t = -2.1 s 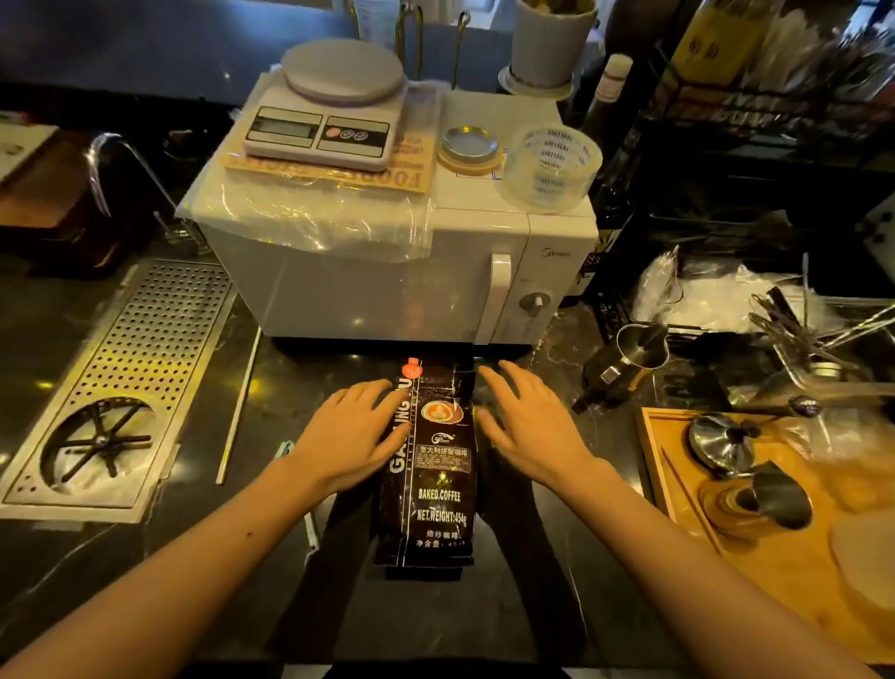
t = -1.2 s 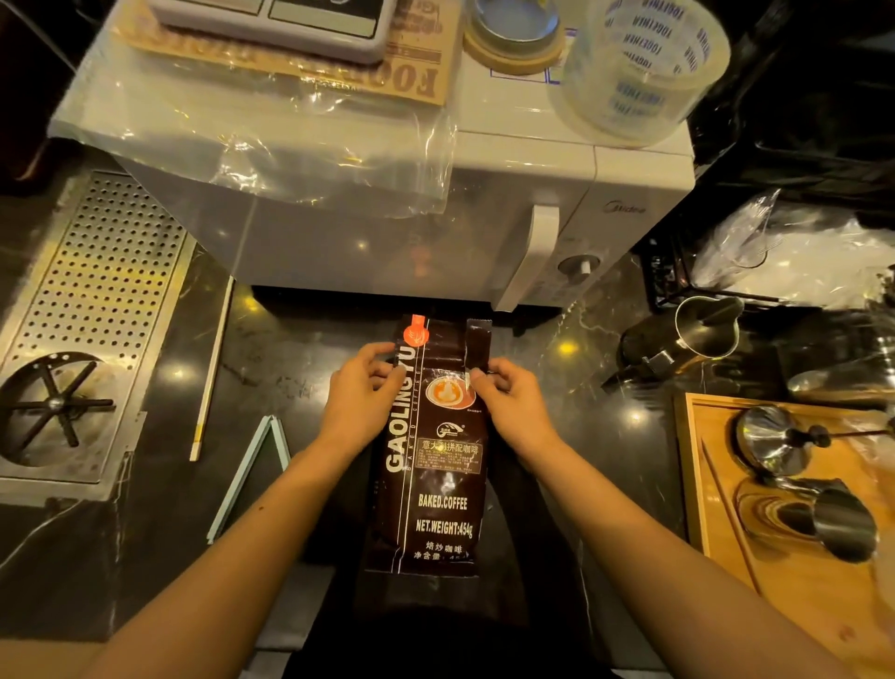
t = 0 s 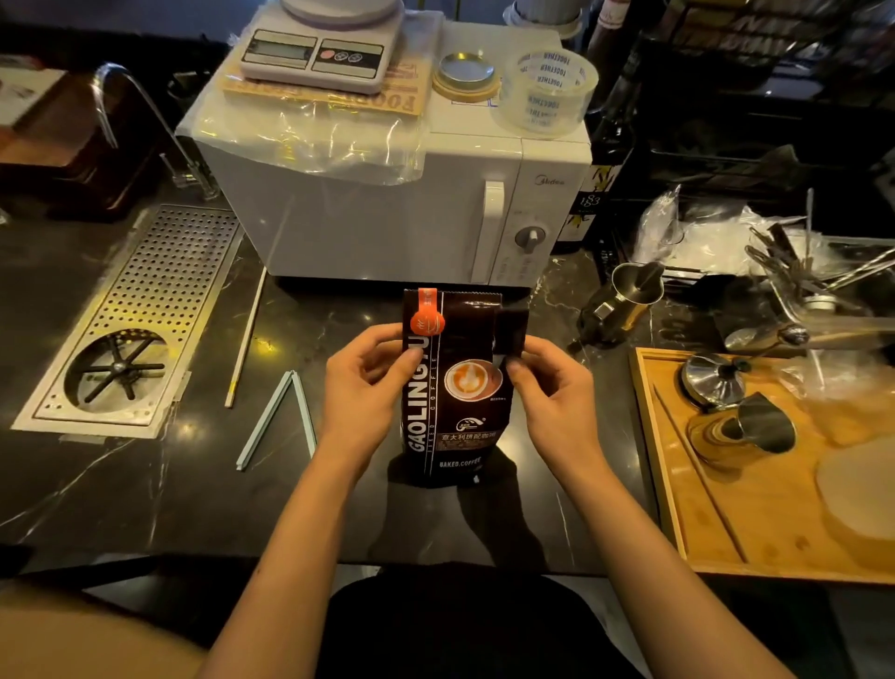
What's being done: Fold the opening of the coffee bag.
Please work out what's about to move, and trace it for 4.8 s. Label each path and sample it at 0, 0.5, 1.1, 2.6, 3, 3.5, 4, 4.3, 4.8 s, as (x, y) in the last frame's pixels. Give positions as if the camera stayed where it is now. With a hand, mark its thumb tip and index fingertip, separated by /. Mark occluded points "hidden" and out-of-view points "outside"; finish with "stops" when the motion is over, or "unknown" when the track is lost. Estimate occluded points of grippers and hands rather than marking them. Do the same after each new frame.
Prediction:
dark brown coffee bag: (457, 389) (461, 418) (460, 417) (452, 407) (454, 405) (450, 409) (453, 417) stops
left hand: (416, 353)/(419, 328) (405, 370)/(430, 361) (407, 359)/(428, 354) (445, 340)/(433, 361) (431, 337)/(440, 350) (415, 336)/(439, 358) (428, 358)/(437, 337) (436, 357)/(447, 344) (452, 358)/(454, 352)
right hand: (512, 362)/(499, 337) (524, 371)/(508, 365) (523, 370)/(504, 361) (473, 334)/(486, 351) (489, 333)/(485, 348) (512, 333)/(484, 349) (464, 354)/(456, 348) (459, 354)/(456, 350) (462, 356)/(460, 355)

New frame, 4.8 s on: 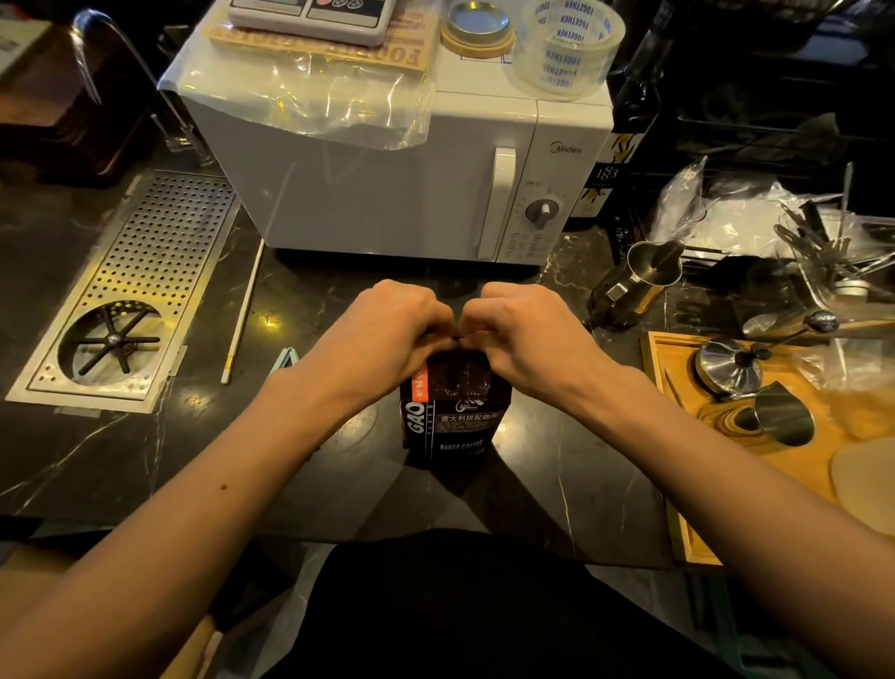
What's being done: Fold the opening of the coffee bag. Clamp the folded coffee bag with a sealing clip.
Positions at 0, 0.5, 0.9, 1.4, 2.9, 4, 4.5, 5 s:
dark brown coffee bag: (454, 400) (455, 401) (455, 397) (455, 394) (284, 487) (294, 451) (418, 377) (425, 380)
light blue sealing clip: (285, 361) (285, 361) (285, 361) (285, 361) (285, 361) (364, 349) (496, 311) (479, 337)
left hand: (455, 339)/(457, 332) (433, 340)/(442, 333) (428, 337)/(436, 325) (427, 341)/(426, 331) (230, 476)/(218, 464) (252, 430)/(239, 418) (382, 345)/(382, 326) (396, 337)/(398, 320)
right hand: (465, 337)/(464, 335) (476, 342)/(475, 339) (487, 334)/(496, 330) (500, 330)/(500, 319) (307, 385)/(283, 368) (401, 347)/(399, 346) (516, 342)/(513, 339) (503, 360)/(500, 352)

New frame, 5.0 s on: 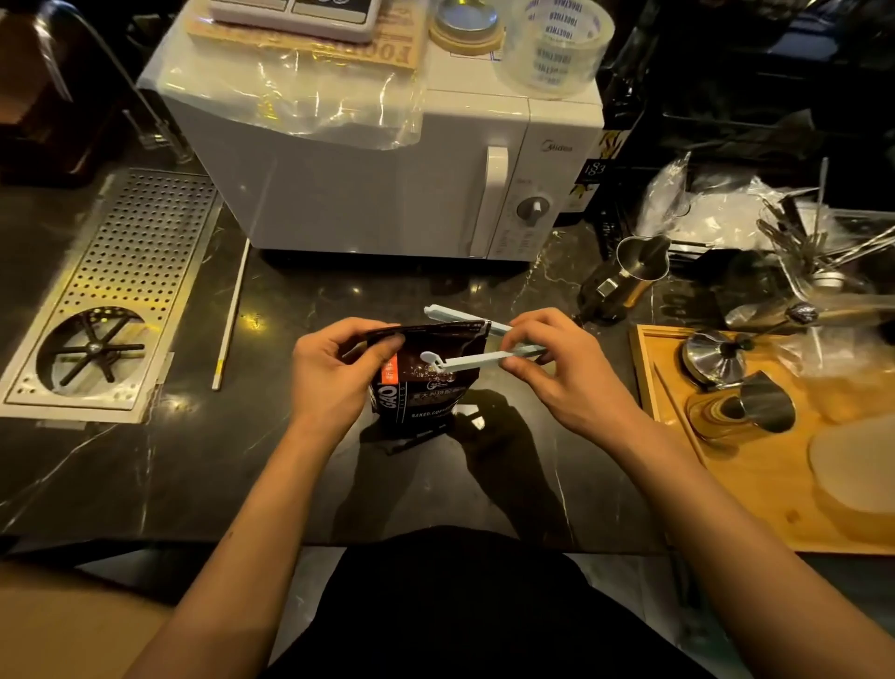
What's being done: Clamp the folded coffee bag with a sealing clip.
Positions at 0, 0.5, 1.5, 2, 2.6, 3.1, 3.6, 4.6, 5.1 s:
light blue sealing clip: (482, 342) (446, 330) (404, 337) (404, 338) (405, 338) (409, 333) (412, 328) (417, 337) (415, 336)
left hand: (395, 341)/(397, 323) (387, 336)/(387, 315) (388, 339)/(377, 318) (399, 359)/(380, 328) (362, 355)/(352, 323) (363, 346)/(353, 334) (365, 345)/(349, 337) (369, 349)/(367, 334) (371, 349)/(363, 337)
right hand: (502, 360)/(498, 352) (478, 341)/(482, 319) (437, 344)/(432, 304) (437, 345)/(434, 311) (439, 345)/(436, 313) (440, 338)/(437, 308) (439, 335)/(436, 306) (445, 344)/(438, 317) (446, 341)/(438, 316)

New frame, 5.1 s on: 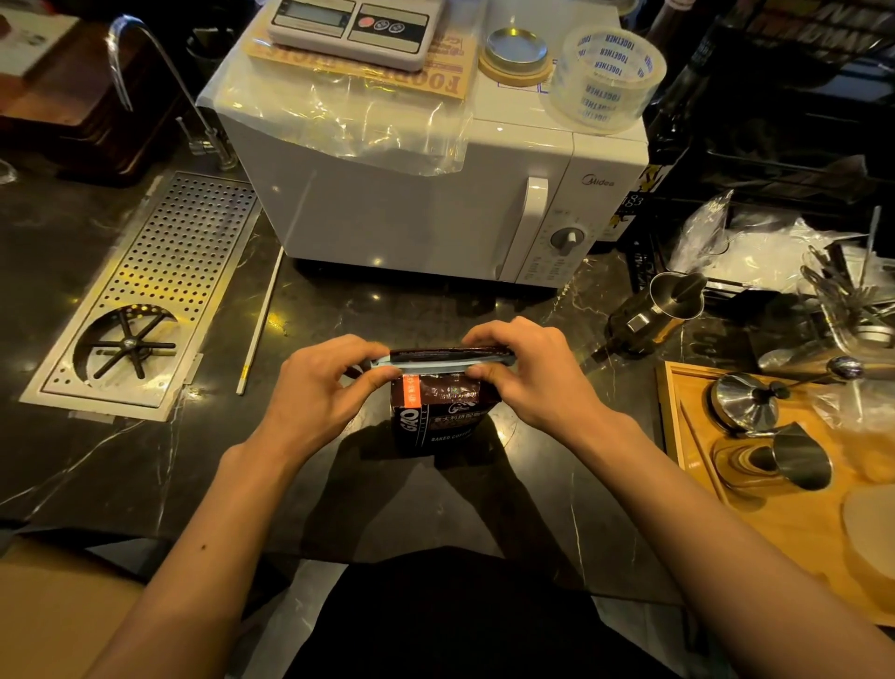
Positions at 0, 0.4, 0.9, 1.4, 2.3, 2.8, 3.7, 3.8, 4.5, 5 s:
light blue sealing clip: (442, 363) (440, 364) (439, 365) (429, 362) (418, 358) (429, 355) (438, 361) (438, 359) (430, 366) (435, 359)
left hand: (397, 372)/(389, 357) (391, 373)/(393, 358) (404, 380)/(398, 362) (401, 373)/(398, 357) (408, 368)/(403, 355) (407, 366)/(404, 350) (397, 376)/(392, 356) (397, 375)/(392, 355) (429, 375)/(428, 355) (419, 369)/(420, 348)
right hand: (472, 369)/(466, 343) (471, 372)/(465, 345) (469, 371)/(464, 345) (435, 370)/(432, 342) (428, 361)/(432, 349) (454, 355)/(451, 345) (490, 361)/(486, 349) (490, 359)/(485, 348) (445, 369)/(438, 356) (462, 361)/(451, 342)

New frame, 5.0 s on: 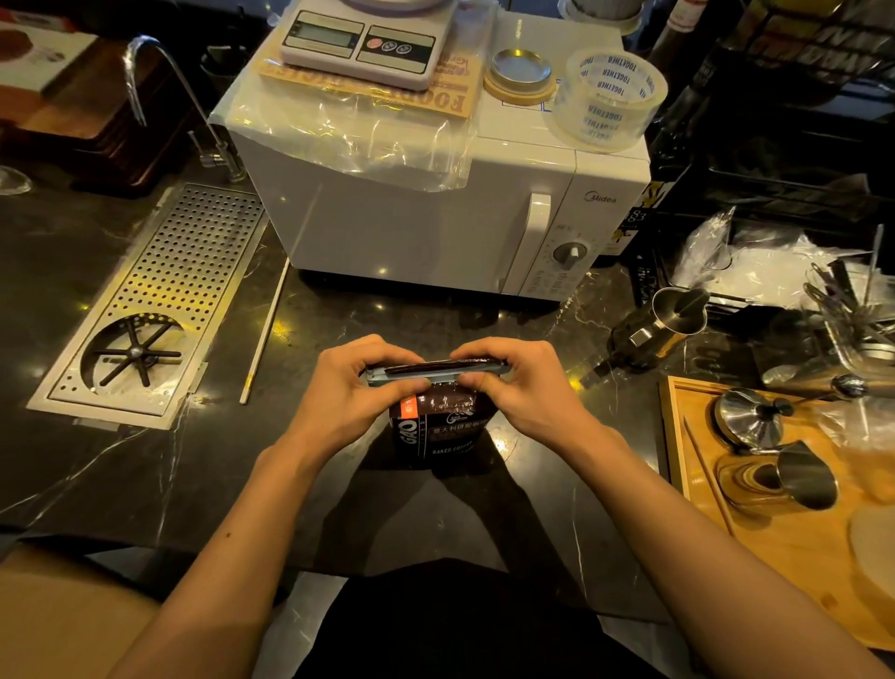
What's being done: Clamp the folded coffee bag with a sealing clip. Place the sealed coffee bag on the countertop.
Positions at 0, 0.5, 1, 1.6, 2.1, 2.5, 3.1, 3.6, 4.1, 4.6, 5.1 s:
dark brown coffee bag: (441, 416) (440, 414) (443, 413) (440, 410) (440, 414) (439, 411) (441, 311) (572, 337) outside hidden hidden
light blue sealing clip: (436, 372) (434, 368) (438, 371) (437, 367) (436, 370) (436, 364) (449, 252) (600, 254) outside hidden hidden
left hand: (421, 382)/(422, 361) (411, 382)/(410, 352) (428, 441)/(398, 380) (419, 435)/(388, 380) (417, 438)/(386, 384) (416, 433)/(385, 376) (407, 341)/(383, 268) (516, 374)/(501, 271) outside unknown
right hand: (464, 374)/(452, 355) (473, 375)/(465, 348) (474, 405)/(484, 364) (465, 428)/(490, 375) (468, 431)/(491, 380) (469, 426)/(489, 374) (479, 348)/(520, 289) (609, 397)/(686, 342) outside unknown

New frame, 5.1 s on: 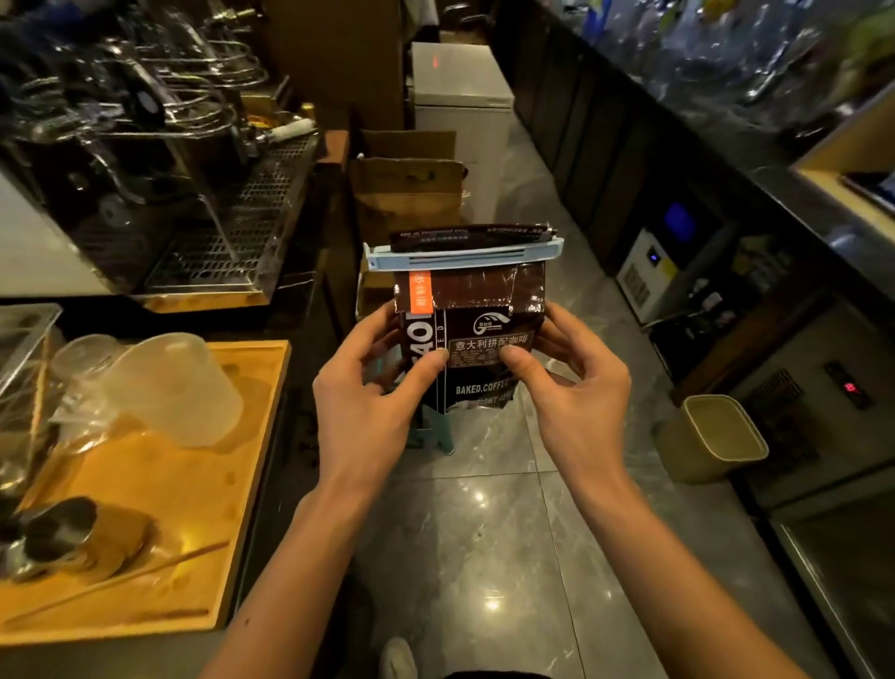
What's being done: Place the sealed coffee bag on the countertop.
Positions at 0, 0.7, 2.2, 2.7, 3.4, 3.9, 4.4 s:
dark brown coffee bag: (470, 321) (518, 255) (662, 81) (676, 62) (703, 41) (701, 32) (752, 46)
light blue sealing clip: (464, 256) (523, 208) (672, 53) (685, 39) (712, 22) (713, 15) (768, 30)
left hand: (436, 351)/(398, 295) (492, 272)/(474, 232) (644, 86)/(636, 66) (662, 66)/(656, 51) (689, 43)/(685, 30) (687, 37)/(689, 26) (739, 48)/(744, 39)
right hand: (504, 347)/(532, 293) (542, 281)/(571, 243) (674, 90)/(693, 73) (686, 72)/(702, 59) (709, 49)/(724, 38) (704, 38)/(722, 29) (753, 53)/(774, 46)

